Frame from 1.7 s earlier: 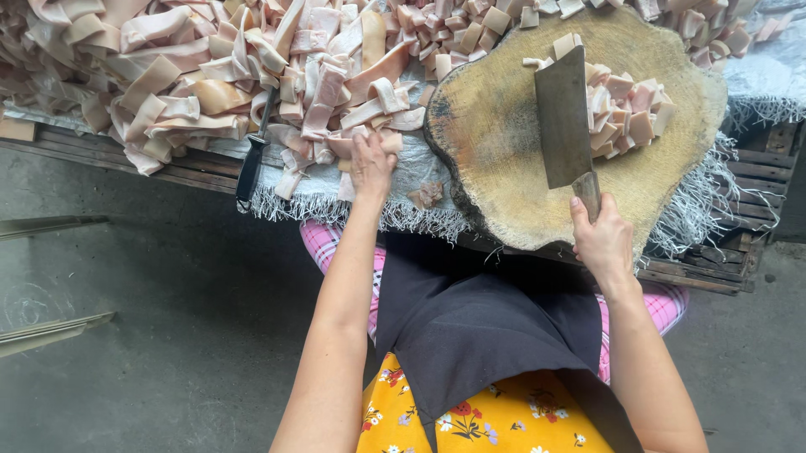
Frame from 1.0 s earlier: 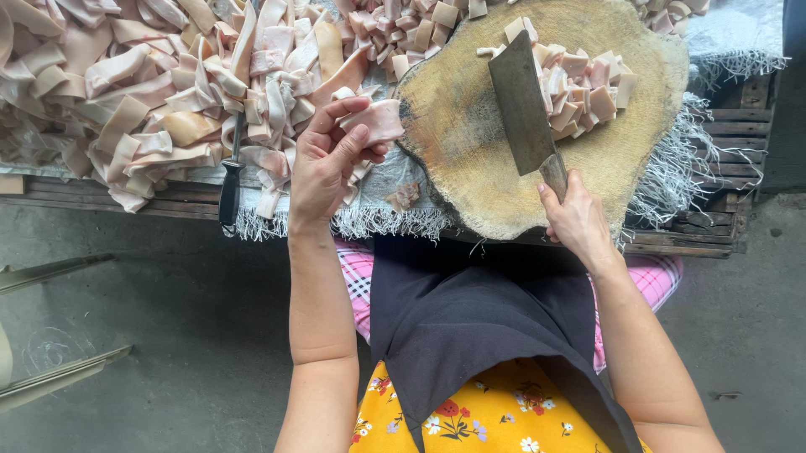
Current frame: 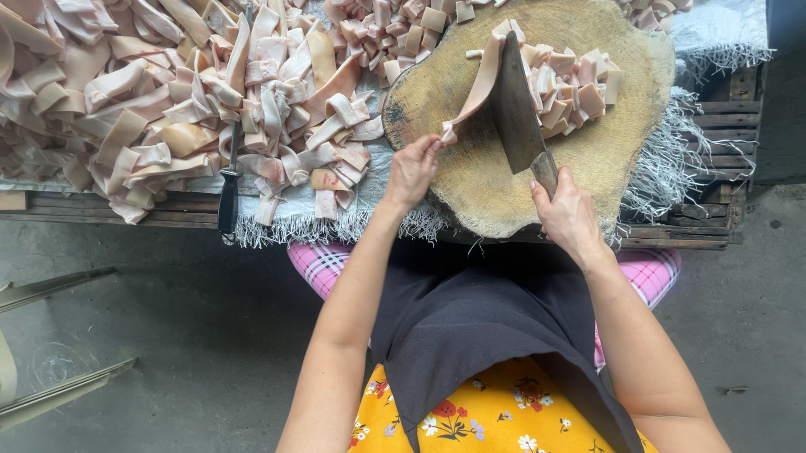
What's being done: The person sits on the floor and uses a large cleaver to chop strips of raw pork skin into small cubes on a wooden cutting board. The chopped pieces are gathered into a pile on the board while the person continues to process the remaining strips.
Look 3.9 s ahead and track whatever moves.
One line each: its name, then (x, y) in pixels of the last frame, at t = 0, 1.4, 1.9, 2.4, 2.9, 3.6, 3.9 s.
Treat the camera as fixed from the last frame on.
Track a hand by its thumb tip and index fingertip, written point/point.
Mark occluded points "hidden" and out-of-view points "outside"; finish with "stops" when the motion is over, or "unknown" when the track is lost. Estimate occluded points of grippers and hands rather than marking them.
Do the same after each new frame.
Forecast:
large steel cleaver: (516, 109) (427, 129) (416, 124) (513, 109) (482, 62) (448, 72) (501, 75)
long pink pork skin strip: (480, 86) (446, 91) (450, 84) (460, 84) (417, 144) (433, 138) (430, 144)
left hand: (439, 145)/(443, 143) (393, 145)/(390, 136) (370, 155)/(365, 141) (451, 131)/(438, 126) (387, 160)/(381, 149) (400, 153)/(398, 146) (411, 152)/(412, 143)
right hand: (531, 181)/(552, 183) (468, 197)/(486, 190) (448, 174)/(464, 167) (522, 187)/(534, 192) (498, 171)/(516, 159) (479, 170)/(499, 161) (517, 159)/(537, 156)

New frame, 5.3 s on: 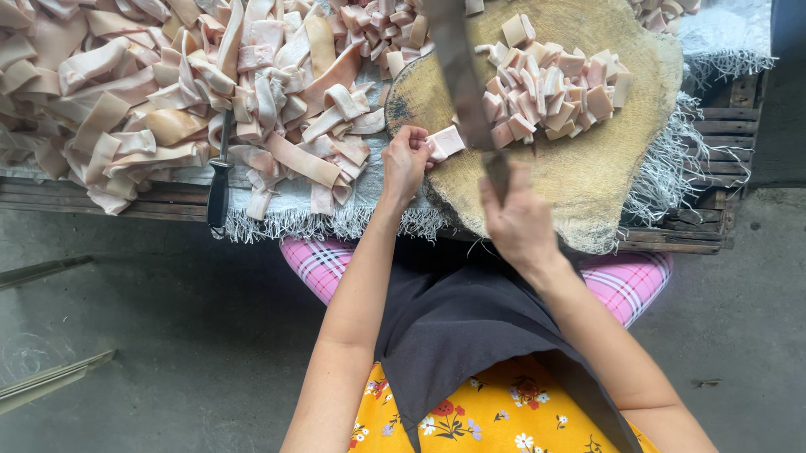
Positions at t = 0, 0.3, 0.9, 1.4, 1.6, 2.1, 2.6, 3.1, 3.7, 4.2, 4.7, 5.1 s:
large steel cleaver: (461, 76) (462, 95) (490, 123) (524, 106) (522, 109) (471, 86) (519, 69) (502, 76) (508, 76) (467, 88) (431, 117) (442, 94)
flat pink pork skin strip: (302, 161) (302, 161) (292, 158) (413, 100) (453, 138) (451, 139) (447, 140) (447, 142) (442, 146) (440, 147) (429, 151) (433, 162)
left hand: (430, 143)/(426, 135) (416, 141)/(411, 129) (327, 169)/(293, 176) (390, 153)/(408, 115) (436, 168)/(435, 134) (412, 154)/(407, 141) (412, 153)/(408, 146) (417, 152)/(415, 147) (425, 146)/(423, 138) (424, 145)/(425, 136) (426, 150)/(423, 144) (351, 148)/(338, 127)
right hand: (480, 183)/(500, 174) (496, 184)/(510, 180) (522, 196)/(542, 192) (543, 183)/(563, 179) (541, 184)/(559, 180) (498, 174)/(518, 164) (520, 160)/(537, 156) (518, 169)/(534, 151) (520, 173)/(536, 166) (501, 190)/(516, 179) (466, 191)/(487, 181) (486, 194)/(498, 189)

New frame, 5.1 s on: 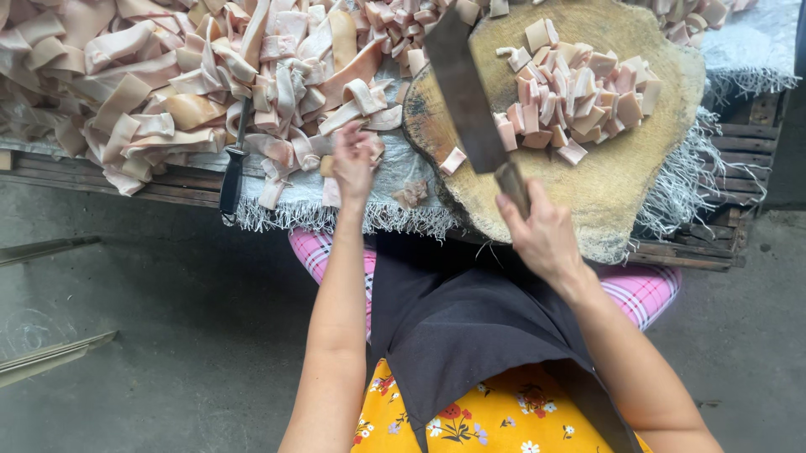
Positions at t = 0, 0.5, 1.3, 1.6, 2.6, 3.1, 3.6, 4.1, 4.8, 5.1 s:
large steel cleaver: (466, 94) (537, 108) (534, 78) (497, 72) (527, 69) (499, 81) (470, 113) (457, 155) (530, 118) (527, 119)
narrow whitish pork skin strip: (339, 118) (331, 124) (455, 143) (456, 145) (463, 144) (461, 145) (448, 153) hidden hidden hidden
curled pale pork skin strip: (361, 97) (361, 97) (361, 97) (361, 97) (361, 97) (361, 97) (361, 97) (367, 105) (474, 126) (457, 158)
left hand: (368, 143)/(357, 122) (357, 132)/(340, 123) (424, 151)/(422, 145) (419, 158)/(415, 155) (441, 153)/(440, 150) (442, 150)/(440, 145) (426, 146)/(426, 141) (369, 124)/(353, 119) (454, 153)/(441, 138) (429, 172)/(422, 156)
right hand: (503, 196)/(515, 192) (554, 190)/(574, 189) (551, 180)/(569, 173) (515, 177)/(535, 168) (535, 170)/(552, 159) (524, 181)/(540, 173) (502, 193)/(515, 190) (501, 227)/(513, 213) (550, 196)/(567, 195) (545, 199)/(562, 190)

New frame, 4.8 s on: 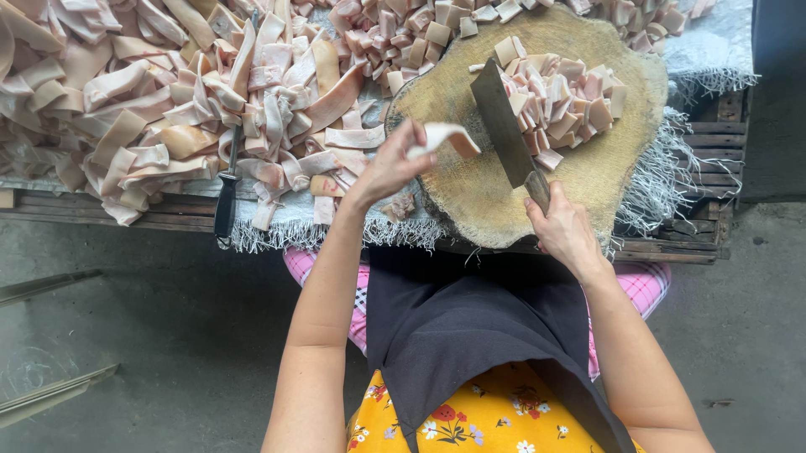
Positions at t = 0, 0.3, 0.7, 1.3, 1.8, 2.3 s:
large steel cleaver: (502, 126) (500, 126) (499, 130) (460, 126) (452, 108) (475, 82)
curled pale pork skin strip: (443, 136) (433, 167) (444, 148) (432, 160) (438, 158) (441, 157)
left hand: (432, 162)/(419, 149) (412, 182)/(404, 167) (420, 150)/(415, 143) (409, 162)/(405, 157) (420, 161)/(416, 157) (426, 159)/(422, 156)
right hand: (527, 199)/(544, 197) (523, 202)/(539, 192) (520, 201)/(538, 192) (487, 196)/(508, 189) (479, 185)/(499, 179) (492, 177)/(509, 168)

